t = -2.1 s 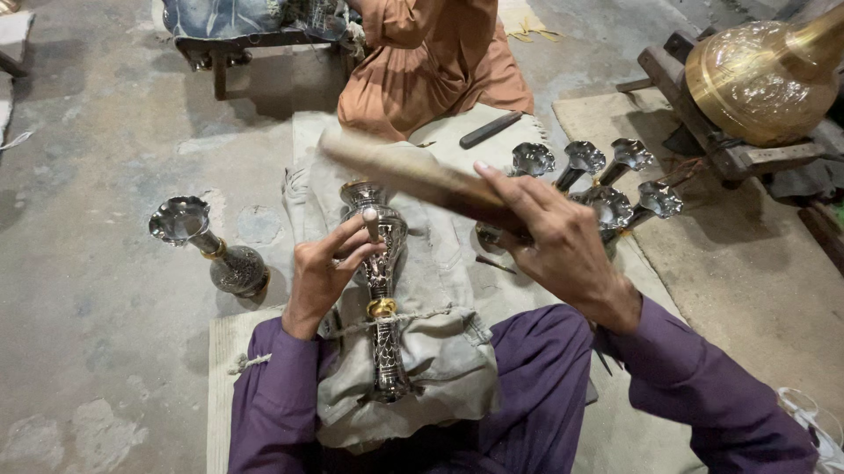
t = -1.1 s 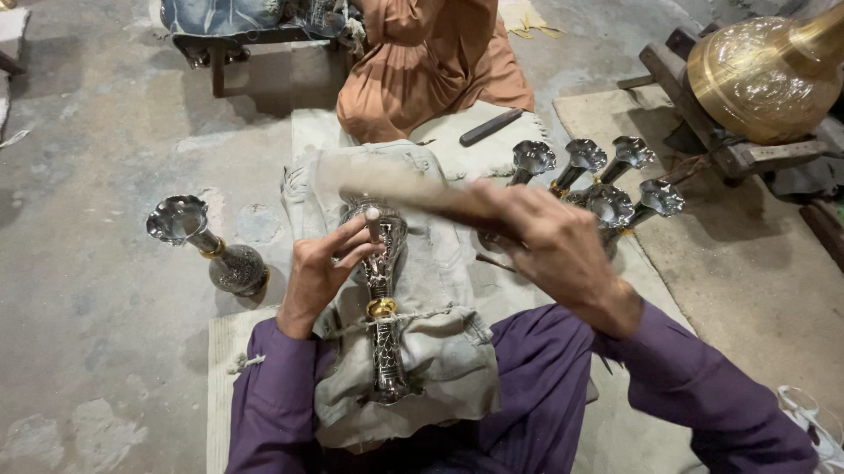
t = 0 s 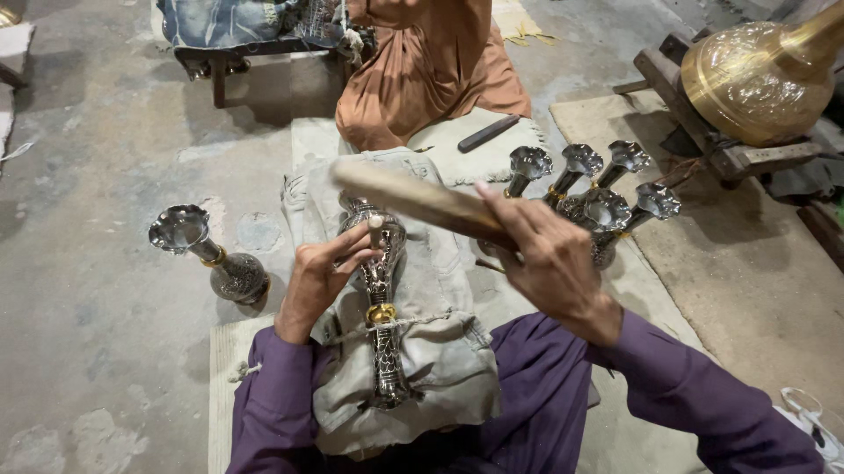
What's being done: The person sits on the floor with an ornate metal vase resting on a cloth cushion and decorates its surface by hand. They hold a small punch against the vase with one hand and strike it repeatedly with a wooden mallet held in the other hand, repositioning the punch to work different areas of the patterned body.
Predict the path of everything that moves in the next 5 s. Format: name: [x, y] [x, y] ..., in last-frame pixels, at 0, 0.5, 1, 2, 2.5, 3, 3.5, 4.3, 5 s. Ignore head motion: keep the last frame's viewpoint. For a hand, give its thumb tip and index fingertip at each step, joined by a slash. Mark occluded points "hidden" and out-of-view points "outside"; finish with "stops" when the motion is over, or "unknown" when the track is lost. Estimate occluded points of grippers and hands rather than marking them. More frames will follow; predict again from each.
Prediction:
flat wooden mallet stick: [455, 212] [456, 213] [447, 188] [460, 199] [456, 199] [463, 178] [468, 190] [442, 173] [435, 167]
small metal punch: [376, 232] [367, 229] [374, 226] [363, 230] [364, 220] [350, 223] [351, 220] [351, 213] [353, 211]
left hand: [371, 249]/[373, 213] [372, 246]/[366, 208] [373, 246]/[373, 205] [368, 238]/[363, 208] [373, 239]/[362, 200] [370, 232]/[350, 195] [368, 234]/[352, 206] [367, 230]/[350, 191] [364, 231]/[347, 194]
right hand: [493, 236]/[484, 188] [488, 238]/[468, 190] [469, 227]/[466, 171] [493, 199]/[456, 170] [493, 218]/[463, 169] [496, 193]/[474, 155] [490, 190]/[457, 157] [496, 187]/[476, 148] [489, 190]/[467, 146]

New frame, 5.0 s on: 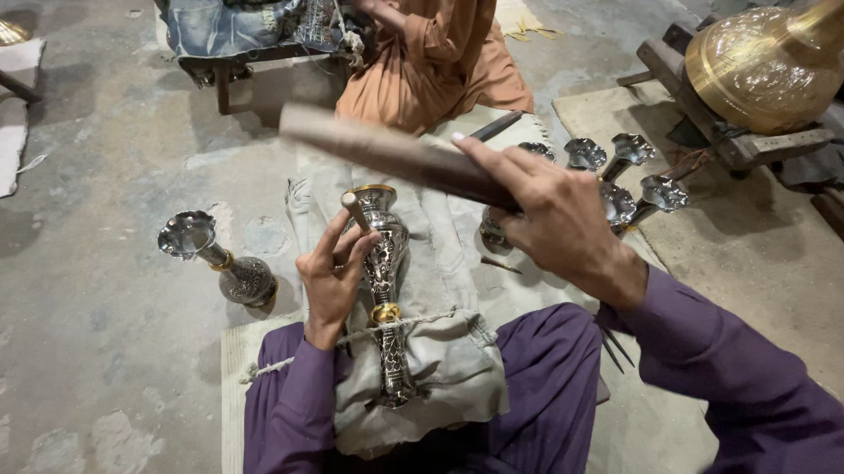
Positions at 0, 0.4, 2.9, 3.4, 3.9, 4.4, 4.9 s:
flat wooden mallet stick: [435, 166] [460, 188] [816, 445] [533, 283] [497, 272] stops
small metal punch: [356, 212] [357, 214] [387, 332] [394, 219] [415, 236] stops
left hand: [368, 232]/[350, 195] [368, 234]/[351, 196] [406, 358]/[400, 334] [380, 249]/[390, 205] [395, 258]/[416, 224] stops
right hand: [490, 187]/[466, 144] [493, 189]/[456, 151] outside/[536, 468] [511, 349]/[524, 299] [495, 316]/[516, 273] [519, 303]/[528, 252] [525, 305]/[534, 260]

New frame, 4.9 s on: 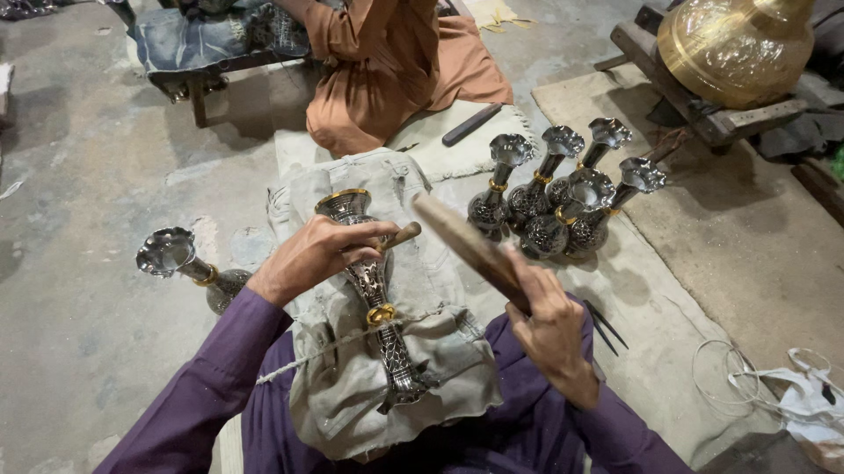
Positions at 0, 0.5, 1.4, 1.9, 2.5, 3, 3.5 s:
flat wooden mallet stick: [485, 262] [505, 277] [500, 280] [513, 292] [490, 288] [482, 261] [486, 281]
small metal punch: [400, 237] [402, 242] [403, 248] [406, 248] [406, 247] [403, 234] [411, 253]
right hand: [515, 296]/[520, 251] [507, 309]/[525, 260] [504, 315]/[522, 271] [503, 315]/[525, 273] [501, 319]/[517, 279] [502, 310]/[510, 255] [498, 306]/[514, 268]

